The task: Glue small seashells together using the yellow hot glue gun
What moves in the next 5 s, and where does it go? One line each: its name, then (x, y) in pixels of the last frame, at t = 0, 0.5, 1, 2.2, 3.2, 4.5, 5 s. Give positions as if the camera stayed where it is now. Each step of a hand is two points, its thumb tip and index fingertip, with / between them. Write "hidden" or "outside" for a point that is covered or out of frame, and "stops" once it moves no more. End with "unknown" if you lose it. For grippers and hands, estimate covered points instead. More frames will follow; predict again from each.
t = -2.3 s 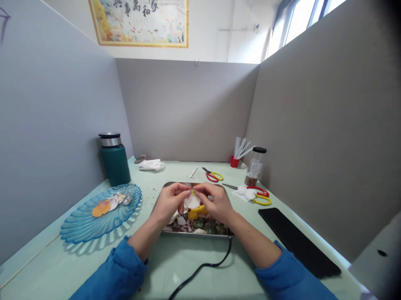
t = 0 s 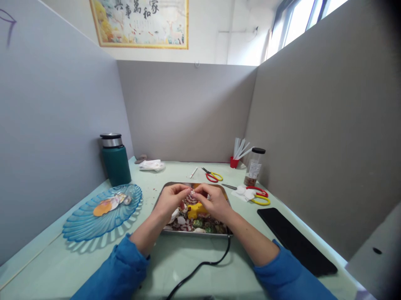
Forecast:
white scallop shell with purple-striped back: (192, 197) (190, 189) (191, 192) (194, 196) (193, 196) (192, 190) (193, 191)
left hand: (193, 189)/(192, 191) (188, 184)/(190, 185) (191, 186)/(190, 190) (193, 188)/(193, 194) (193, 188)/(190, 193) (195, 188)/(193, 181) (198, 195)/(202, 187)

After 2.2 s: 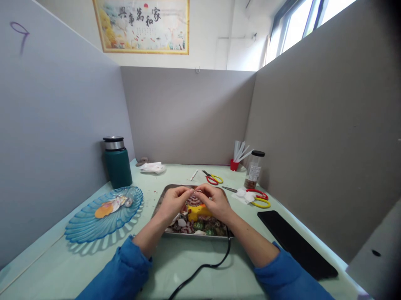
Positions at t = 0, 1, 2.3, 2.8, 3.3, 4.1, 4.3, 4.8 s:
left hand: (194, 190)/(194, 197) (193, 191)/(191, 195) (195, 191)/(194, 184) (198, 198)/(203, 190) (196, 191)/(198, 189) (195, 191)/(197, 191) (195, 193)/(197, 192) (194, 190)/(195, 195)

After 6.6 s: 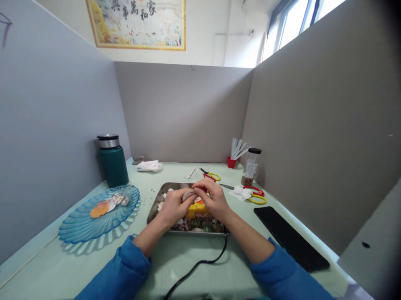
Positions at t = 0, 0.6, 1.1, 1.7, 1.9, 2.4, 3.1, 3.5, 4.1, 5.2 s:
left hand: (196, 195)/(195, 201) (200, 201)/(198, 205) (199, 202)/(197, 205) (189, 185)/(193, 185) (190, 186)/(190, 181) (189, 186)/(189, 189) (192, 188)/(193, 187) (191, 188)/(191, 187) stops
right hand: (197, 190)/(193, 189) (196, 190)/(194, 193) (195, 191)/(196, 196) (192, 193)/(197, 201) (193, 192)/(196, 201) (195, 190)/(197, 200) (198, 188)/(198, 196) (197, 188)/(197, 190) (199, 189)/(196, 188) (195, 191)/(193, 190)

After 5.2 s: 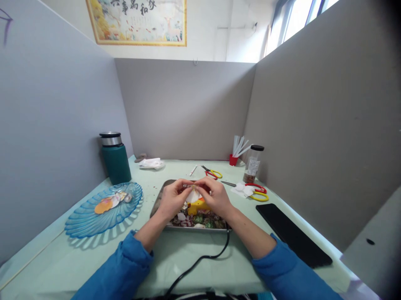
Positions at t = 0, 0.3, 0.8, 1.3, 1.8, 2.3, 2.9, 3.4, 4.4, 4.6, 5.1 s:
white scallop shell with purple-striped back: (194, 194) (193, 194) (189, 192) (114, 204) (104, 211) stops
left hand: (192, 188)/(194, 185) (193, 187)/(193, 185) (189, 184)/(190, 184) (121, 187)/(117, 185) (175, 212)/(182, 203) (172, 194)/(174, 193) (173, 202)/(177, 200) (176, 196)/(180, 194) (193, 128)/(195, 130) (188, 113)/(195, 118) (214, 137)/(214, 140)
right hand: (198, 188)/(195, 187) (197, 187)/(195, 186) (197, 186)/(198, 189) (199, 186)/(197, 191) (198, 187)/(196, 194) (196, 189)/(197, 195) (196, 189)/(197, 195) (202, 213)/(201, 198) (144, 230)/(139, 209) (146, 211)/(139, 197) (171, 181)/(164, 178)

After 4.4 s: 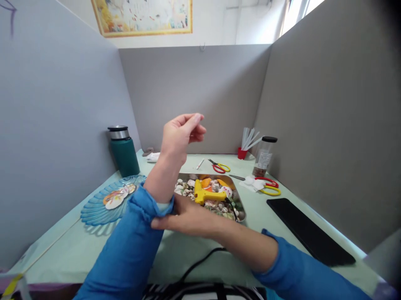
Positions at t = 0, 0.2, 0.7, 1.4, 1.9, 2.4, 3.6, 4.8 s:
yellow hot glue gun: (206, 194) (206, 194) (206, 194) (204, 194) (213, 181) (214, 189) hidden (209, 195)
left hand: (201, 115)/(203, 119) (196, 99)/(203, 104) (225, 125)/(225, 129) (194, 150)/(195, 154) (190, 192)/(192, 192) (194, 195)/(197, 194) (181, 189)/(186, 188) (187, 189)/(188, 191)
right hand: (153, 220)/(147, 199) (154, 201)/(146, 187) (179, 172)/(171, 169) (210, 203)/(214, 194) (223, 188)/(225, 186) (220, 197)/(227, 191) (197, 199)/(194, 198) (201, 186)/(199, 187)

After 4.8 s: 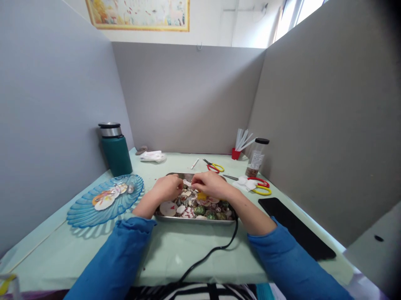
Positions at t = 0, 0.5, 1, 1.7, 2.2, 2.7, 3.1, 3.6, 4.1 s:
left hand: (180, 190)/(181, 191) (184, 181)/(186, 181) (183, 184)/(185, 184) (183, 193)/(187, 191) (190, 196)/(192, 197) (190, 184)/(189, 185) (178, 190)/(181, 192) (181, 190)/(181, 191) (177, 192)/(183, 195)
right hand: (194, 186)/(193, 188) (193, 184)/(190, 186) (194, 181)/(191, 182) (196, 183)/(188, 176) (195, 180)/(192, 182) stops

